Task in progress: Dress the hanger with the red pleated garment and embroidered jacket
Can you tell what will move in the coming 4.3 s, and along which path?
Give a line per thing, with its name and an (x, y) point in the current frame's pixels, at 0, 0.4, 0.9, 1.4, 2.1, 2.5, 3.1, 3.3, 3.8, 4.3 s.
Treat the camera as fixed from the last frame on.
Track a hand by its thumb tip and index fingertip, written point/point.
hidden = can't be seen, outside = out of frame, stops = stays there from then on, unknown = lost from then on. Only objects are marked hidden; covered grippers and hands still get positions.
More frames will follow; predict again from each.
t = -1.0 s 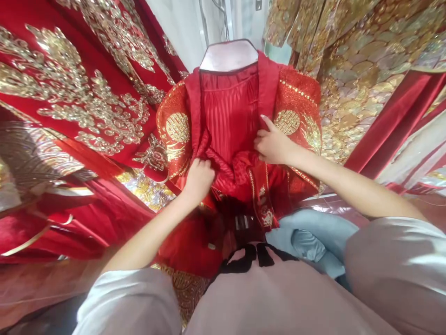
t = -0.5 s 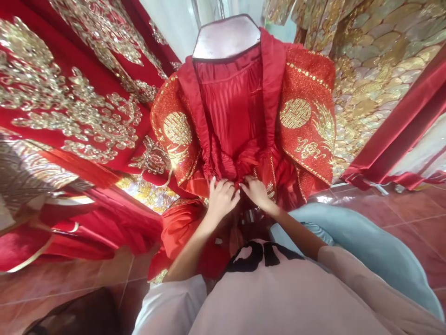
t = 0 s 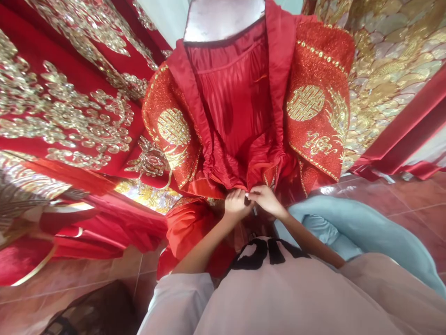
left hand: (250, 199)/(245, 197) (241, 197)/(244, 200) unknown
right hand: (246, 196)/(249, 201) (239, 192)/(243, 202) (228, 206)/(233, 217) (243, 188)/(247, 197) (247, 179)/(249, 184) (253, 172)/(249, 181) (249, 195)/(253, 204) (248, 198)/(251, 205) (251, 193)/(251, 200) (242, 172)/(244, 167)

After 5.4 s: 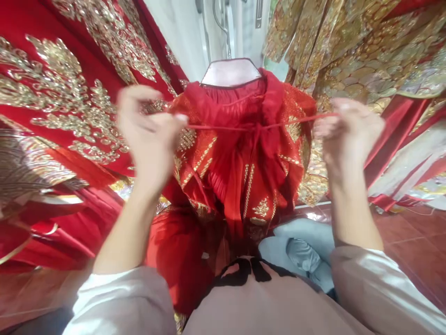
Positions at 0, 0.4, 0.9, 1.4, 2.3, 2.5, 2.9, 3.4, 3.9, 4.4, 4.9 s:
left hand: (184, 123)/(152, 99) (212, 145)/(199, 138) (227, 149)/(224, 148) (236, 153)/(235, 146) (206, 116)/(202, 116) (197, 124)/(200, 126) (230, 112)/(228, 121) (229, 124)/(228, 127) (214, 110)/(216, 120) (208, 105)/(209, 104) (188, 80)/(189, 99)
right hand: (332, 110)/(329, 106) (314, 104)/(304, 91) (253, 134)/(245, 134) (252, 139)/(247, 136) (266, 98)/(276, 104) (256, 129)/(264, 125) (231, 108)/(225, 113) (237, 115)/(230, 117) (250, 108)/(253, 115) (257, 105)/(255, 107) (270, 84)/(266, 79)

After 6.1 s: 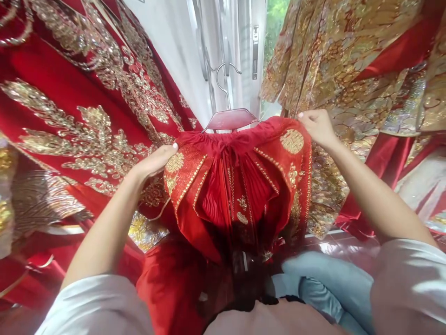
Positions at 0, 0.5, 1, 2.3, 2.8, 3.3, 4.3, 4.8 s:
red pleated garment with gold panels: (238, 191) (244, 190) (240, 192) (242, 191) (231, 185) stops
red jacket with gold phoenix embroidery: (173, 284) (173, 284) (173, 284) (173, 284) outside (154, 334) (52, 293) outside
left hand: (181, 148)/(181, 160) (184, 150)/(174, 162) (194, 127)/(186, 146) (181, 184)/(170, 163) unknown
right hand: (297, 116)/(305, 132) (315, 145)/(318, 151) (285, 127)/(290, 137) (290, 135)/(287, 132) (171, 264)/(160, 257) (188, 254)/(191, 249) (34, 236)/(28, 248) (177, 143)/(183, 147)

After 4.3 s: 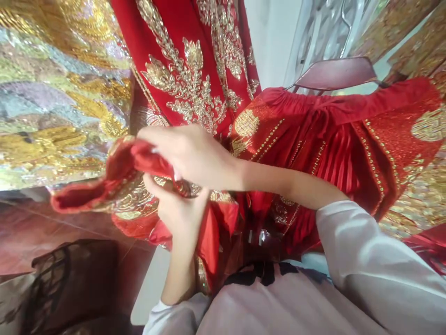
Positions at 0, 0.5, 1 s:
red jacket with gold phoenix embroidery: (164, 200) (105, 129) (207, 146)
left hand: (199, 190)/(151, 173) (215, 159)/(188, 116) (258, 115)/(264, 103)
right hand: (153, 152)/(147, 161) (250, 98)/(254, 104) (262, 83)/(259, 71)

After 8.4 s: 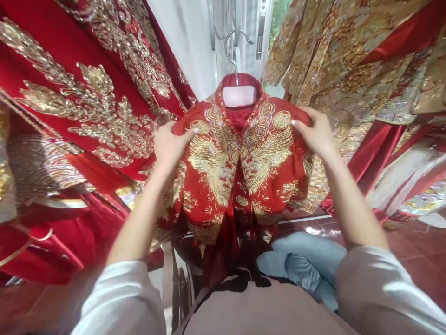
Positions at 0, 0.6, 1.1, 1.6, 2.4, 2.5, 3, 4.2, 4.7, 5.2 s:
red jacket with gold phoenix embroidery: (233, 163) (234, 155) (237, 158) (237, 152) stops
left hand: (193, 126)/(184, 128) (214, 206)/(214, 197) (235, 209)/(239, 206) (225, 220)/(224, 225) (236, 223)/(234, 227) (237, 225)/(237, 228) (239, 227)/(239, 228) (238, 224)/(233, 216) stops
right hand: (295, 120)/(292, 109) (260, 193)/(259, 183) (243, 195)/(242, 194) (266, 212)/(276, 210) (246, 232)/(249, 224) unknown

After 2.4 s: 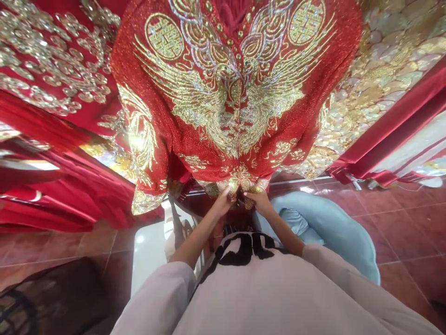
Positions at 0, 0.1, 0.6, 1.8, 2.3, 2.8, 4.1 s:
left hand: (233, 184)/(232, 189) (235, 187)/(234, 190) (237, 188)/(236, 190) (236, 186)/(230, 178) stops

